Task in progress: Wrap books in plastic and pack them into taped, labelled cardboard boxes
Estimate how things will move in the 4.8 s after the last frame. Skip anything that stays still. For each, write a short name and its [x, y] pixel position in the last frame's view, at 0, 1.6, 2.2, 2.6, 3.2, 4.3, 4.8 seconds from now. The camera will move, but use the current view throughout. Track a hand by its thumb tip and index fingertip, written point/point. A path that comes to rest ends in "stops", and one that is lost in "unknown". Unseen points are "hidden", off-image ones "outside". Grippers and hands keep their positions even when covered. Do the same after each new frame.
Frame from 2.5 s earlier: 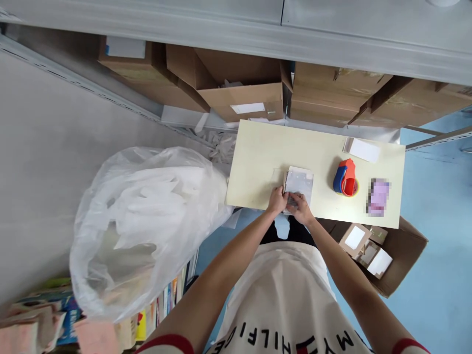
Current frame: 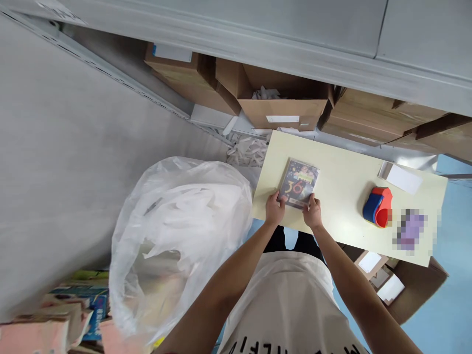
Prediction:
dark illustrated book: [299, 184] [290, 152] stops
small clear plastic sleeve: [299, 183] [290, 152] stops
left hand: [282, 198]/[281, 192] [293, 238]/[287, 221] outside/[233, 320] outside outside outside outside
right hand: [305, 206]/[310, 191] [324, 229]/[322, 222] [260, 322]/[258, 291] outside outside outside outside

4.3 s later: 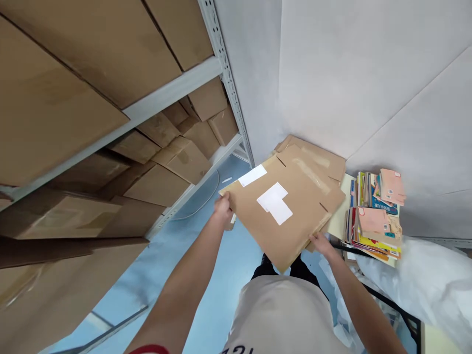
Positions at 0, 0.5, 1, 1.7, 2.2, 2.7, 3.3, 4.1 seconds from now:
cardboard box with white labels: [282, 202] [265, 192] [461, 328] hidden hidden outside outside outside
left hand: [230, 187]/[230, 191] [200, 143]/[201, 153] unknown
right hand: [308, 230]/[313, 235] [355, 213]/[375, 196] outside unknown

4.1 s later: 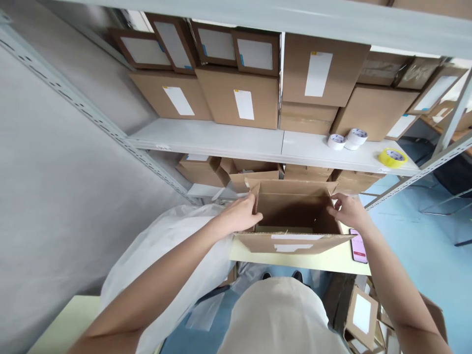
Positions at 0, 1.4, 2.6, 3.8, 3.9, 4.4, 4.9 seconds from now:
cardboard box with white labels: [293, 216] [290, 236] [282, 233] [277, 229] [278, 225] [287, 210] [286, 214]
left hand: [262, 213]/[257, 208] [257, 233]/[259, 209] [260, 225]/[257, 208] [298, 254]/[292, 221] [299, 246]/[290, 216] [305, 217]/[289, 198] [295, 235]/[295, 208]
right hand: [330, 208]/[329, 203] [335, 241]/[339, 219] [312, 236]/[324, 220] [342, 234]/[340, 231] [342, 238]/[340, 232] [329, 239]/[332, 240] unknown

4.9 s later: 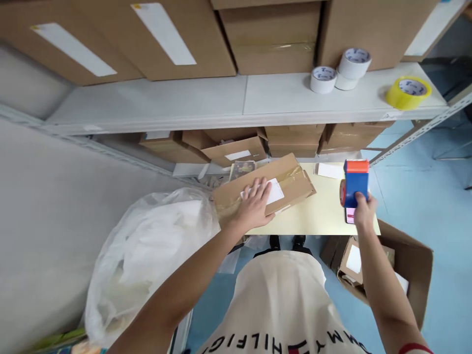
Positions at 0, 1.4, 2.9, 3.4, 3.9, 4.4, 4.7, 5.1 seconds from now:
cardboard box with white labels: [262, 192] [245, 223] [266, 213] [275, 211] [277, 208] [273, 208] [274, 205] [275, 204]
orange and blue tape dispenser: hidden [252, 210] [255, 207] [254, 207] [334, 198] [340, 194] [359, 194] [352, 196]
left hand: [274, 213]/[272, 183] [245, 204]/[249, 205] [235, 216]/[229, 197] [250, 239]/[239, 188] [252, 235]/[244, 192] [310, 232]/[300, 189] [308, 231]/[313, 198] [326, 226]/[326, 206]

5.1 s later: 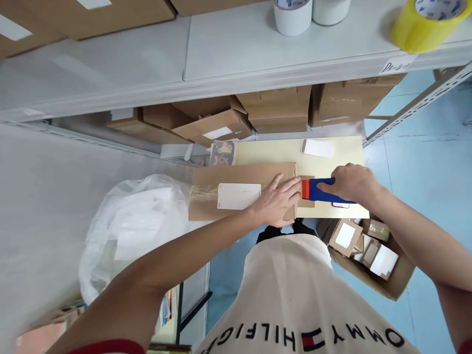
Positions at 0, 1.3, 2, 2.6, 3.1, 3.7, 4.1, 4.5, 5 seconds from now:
cardboard box with white labels: [242, 194] [219, 186] [215, 193] [245, 184] [250, 180] [235, 193] [241, 187] [252, 191] [250, 185]
orange and blue tape dispenser: [324, 190] [309, 197] [223, 255] stops
left hand: [297, 219]/[301, 195] [237, 204]/[236, 187] [149, 198]/[154, 175] [205, 174]/[205, 158] [197, 220]/[200, 219] [162, 171]/[158, 164] [184, 194]/[189, 182] [216, 219]/[195, 175] [218, 219]/[194, 175]
right hand: [317, 184]/[333, 184] [312, 209]/[313, 199] [258, 162]/[275, 148] [274, 167]/[285, 157] [305, 219]/[305, 212] [313, 180]/[321, 169] [298, 201]/[302, 195] [282, 224]/[290, 187] [274, 163]/[280, 137]

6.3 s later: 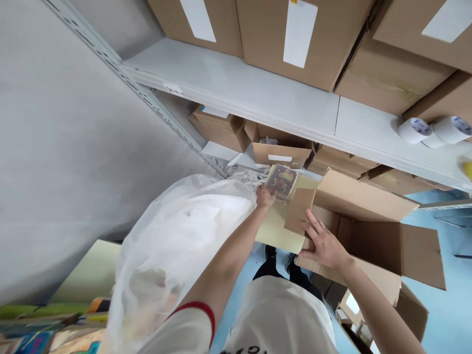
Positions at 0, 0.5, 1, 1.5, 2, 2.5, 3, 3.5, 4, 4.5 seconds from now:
dark illustrated book: [281, 182] [282, 183] [284, 180] [328, 189] [389, 249] [351, 243] [377, 249] [377, 249] hidden hidden
small clear plastic sleeve: [281, 182] [282, 183] [284, 180] [328, 189] [389, 249] [351, 243] [377, 249] [377, 249] hidden hidden
cardboard box with white labels: [358, 236] [356, 234] [361, 238] [358, 240] [353, 232] [350, 233] [351, 228] [347, 228] [338, 215] [337, 215]
left hand: [276, 193]/[269, 186] [280, 191]/[268, 186] [275, 186]/[274, 184] [284, 184]/[277, 176] [349, 220]/[349, 217] [331, 238]/[331, 227] [289, 207]/[270, 188] [309, 279]/[320, 226] [301, 214]/[298, 202] [296, 213]/[295, 196]
right hand: [299, 253]/[297, 224] [298, 255]/[297, 226] [299, 252]/[296, 225] [321, 259]/[324, 231] [379, 267]/[411, 254] [379, 267]/[402, 252] [420, 264]/[449, 257] [403, 271]/[387, 249] [391, 247]/[382, 241] [399, 211]/[387, 197]

